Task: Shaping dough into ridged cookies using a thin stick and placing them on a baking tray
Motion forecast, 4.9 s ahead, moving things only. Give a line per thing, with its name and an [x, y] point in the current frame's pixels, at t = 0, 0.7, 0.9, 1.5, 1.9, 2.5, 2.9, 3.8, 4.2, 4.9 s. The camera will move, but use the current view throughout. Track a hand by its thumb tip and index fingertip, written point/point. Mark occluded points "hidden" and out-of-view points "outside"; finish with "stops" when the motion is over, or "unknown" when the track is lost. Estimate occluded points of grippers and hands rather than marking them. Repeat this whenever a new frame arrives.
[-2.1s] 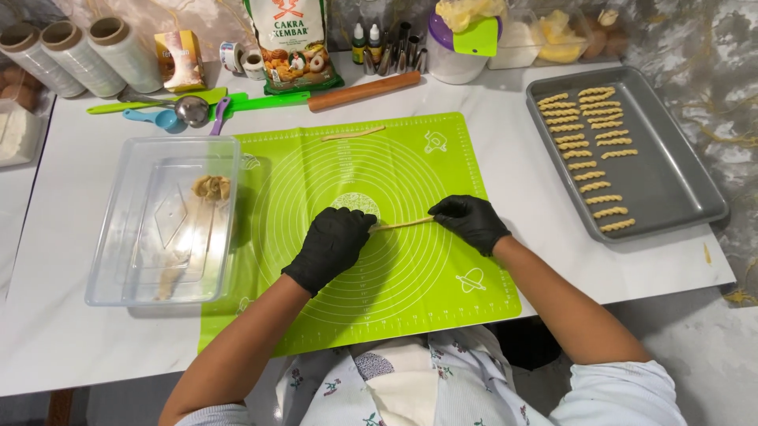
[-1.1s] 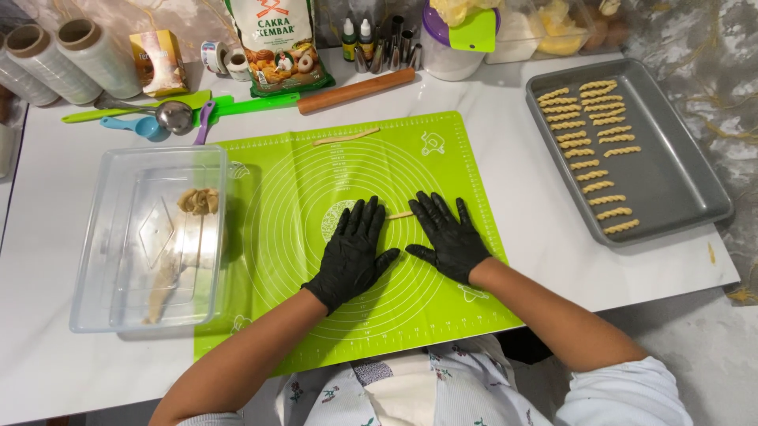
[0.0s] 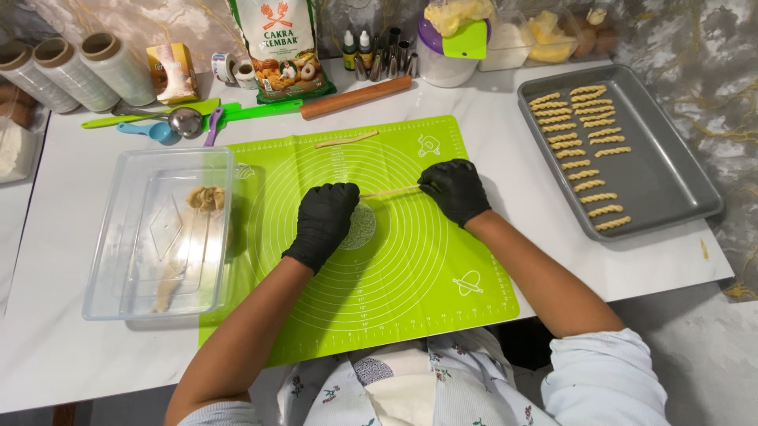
thin dough strip: [388, 193] [381, 233] [386, 230] [381, 191] [381, 182] [374, 183] [378, 182] [407, 205] [399, 221] [382, 234]
left hand: [350, 205]/[350, 184] [407, 281]/[405, 240] [404, 262]/[401, 221] [381, 199]/[379, 168] [367, 197]/[361, 163] [350, 222]/[342, 190] [348, 218]/[354, 198] [398, 293]/[396, 238] [427, 310]/[416, 259] [357, 255]/[366, 240]
right hand: [418, 187]/[420, 181] [408, 268]/[404, 234] [404, 254]/[400, 219] [386, 186]/[384, 157] [396, 160]/[398, 134] [402, 193]/[401, 164] [402, 166]/[401, 161] [425, 210]/[416, 182] [398, 205]/[384, 175] [386, 221]/[365, 198]

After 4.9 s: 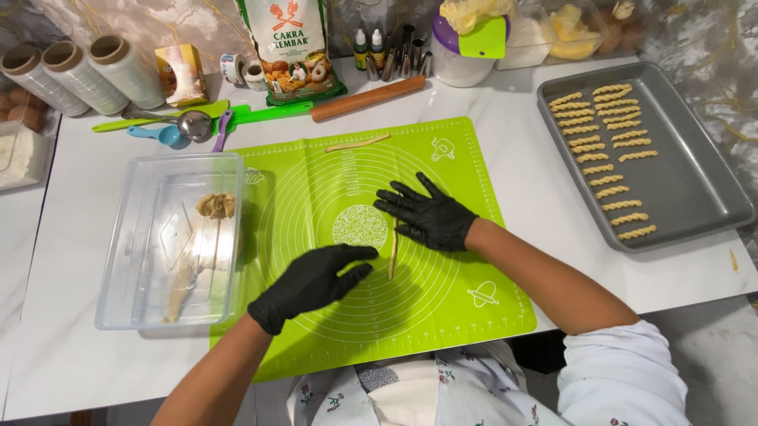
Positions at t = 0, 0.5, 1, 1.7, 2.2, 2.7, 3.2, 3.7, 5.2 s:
thin dough strip: [393, 244] [395, 233] [397, 223] [404, 228] [405, 226] [405, 212] [408, 203] [406, 188] [391, 209]
left hand: [368, 269]/[378, 252] [411, 195]/[429, 176] [377, 213]/[394, 188] [373, 207]/[380, 191] [371, 194]/[375, 182] [360, 183]/[366, 176] [388, 189]/[395, 183] [391, 187]/[403, 178] [384, 203]/[383, 193]
right hand: [397, 230]/[376, 207] [362, 304]/[337, 267] [413, 321]/[386, 278] [447, 302]/[428, 272] [427, 278]/[432, 271] [448, 237]/[445, 223] [418, 191]/[419, 171] [411, 186]/[413, 150] [397, 197]/[378, 211]

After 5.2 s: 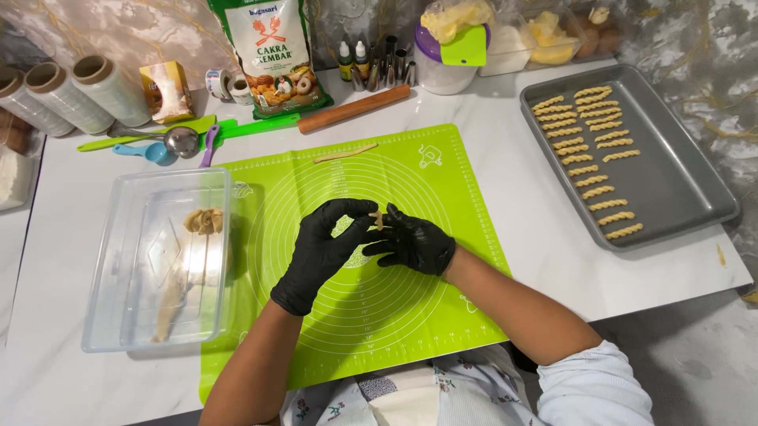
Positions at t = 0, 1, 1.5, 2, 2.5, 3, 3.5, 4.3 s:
thin dough strip: [379, 220] [374, 213] [375, 207] [379, 208] [381, 208] [385, 209] [389, 209] [398, 213]
left hand: [370, 216]/[369, 206] [356, 210]/[357, 190] [366, 210]/[365, 200] [364, 209]/[363, 206] [366, 209]/[364, 206] [370, 216]/[368, 204] [365, 224]/[370, 216] [383, 227]/[385, 217]
right hand: [385, 208]/[367, 222] [386, 213]/[388, 201] [393, 206]/[394, 196] [394, 207]/[394, 196] [397, 206]/[397, 194] [399, 203]/[399, 188] [404, 203]/[403, 192] [413, 200]/[409, 193]

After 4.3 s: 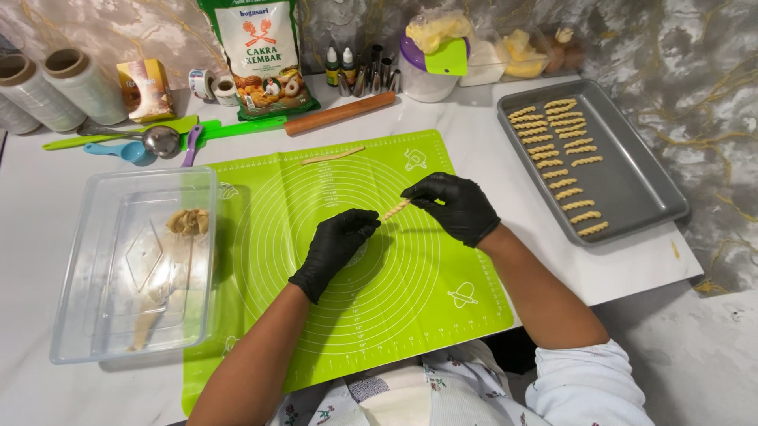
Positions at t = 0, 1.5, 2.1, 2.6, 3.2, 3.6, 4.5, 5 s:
thin dough strip: [396, 209] [597, 169] stops
thin dough strip: [333, 156] [333, 156] [333, 156] [333, 156] [323, 160] [260, 142] [386, 238] [389, 237]
left hand: [374, 227]/[377, 217] [375, 232]/[377, 217] [375, 232]/[378, 216] [348, 214]/[352, 202] [299, 194]/[302, 185] [286, 188]/[237, 162] [351, 253]/[362, 218] [395, 285]/[380, 227]
right hand: [407, 199]/[403, 192] [604, 166]/[611, 159] [620, 161]/[620, 152] [440, 151]/[437, 142] [350, 154]/[353, 146] [269, 125]/[277, 119] [414, 230]/[416, 222] [405, 262]/[396, 230]

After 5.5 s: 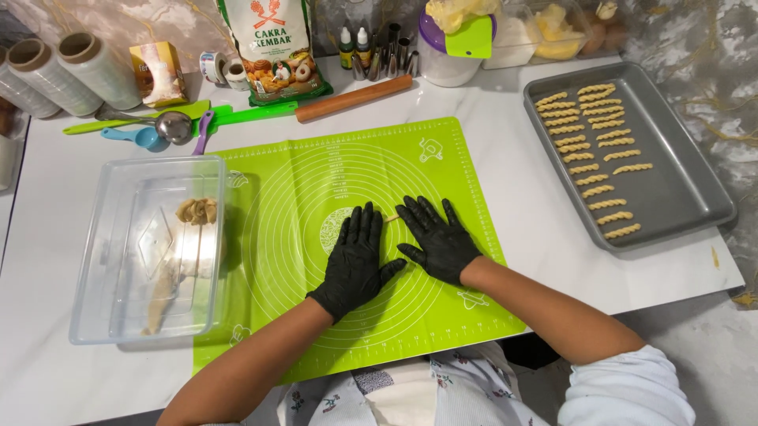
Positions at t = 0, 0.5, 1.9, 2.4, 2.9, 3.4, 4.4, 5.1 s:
thin dough strip: [390, 219] [377, 183] hidden [370, 201] [378, 191] [409, 225] [406, 237] [393, 222]
left hand: [404, 264]/[379, 213] [373, 182]/[344, 148] [406, 273]/[397, 228] [377, 208]/[368, 173] [348, 212]/[345, 194] [388, 258]/[391, 244] [430, 317]/[433, 267] [353, 218]/[369, 193]
right hand: [400, 246]/[397, 208] [375, 167]/[374, 139] [401, 264]/[396, 228] [374, 199]/[370, 165] [400, 183]/[399, 170] [416, 197]/[417, 192] [398, 222]/[381, 199] [396, 276]/[371, 254]

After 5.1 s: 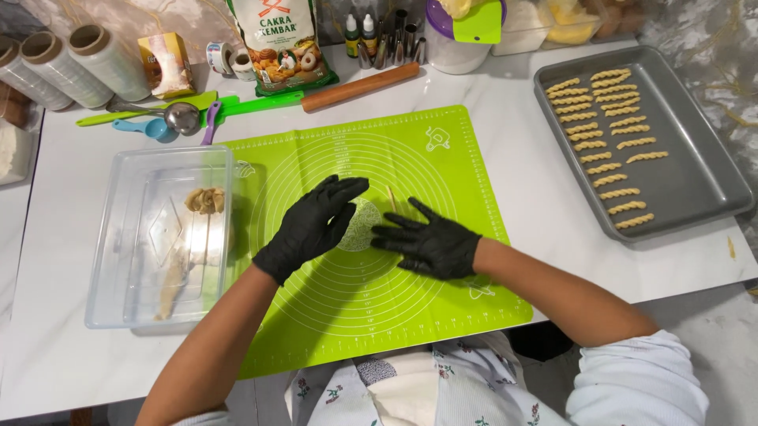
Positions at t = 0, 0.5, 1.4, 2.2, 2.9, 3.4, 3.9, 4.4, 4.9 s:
thin dough strip: [394, 213] [401, 227] [405, 217] [405, 217] [405, 212] [406, 210] [406, 199] [402, 169] [389, 181]
left hand: [354, 209]/[370, 184] [386, 216]/[406, 194] [368, 225]/[376, 197] [365, 221]/[373, 203] [367, 205]/[369, 195] [352, 202]/[357, 187] [356, 196]/[359, 184] [374, 163]/[375, 151] [381, 178]/[387, 164]
right hand: [398, 267]/[373, 245] [413, 304]/[384, 272] [455, 258]/[437, 231] [449, 231]/[445, 230] [447, 222]/[448, 214] [451, 223]/[451, 217] [455, 206]/[455, 194] [428, 168]/[426, 156] [392, 172]/[390, 146]

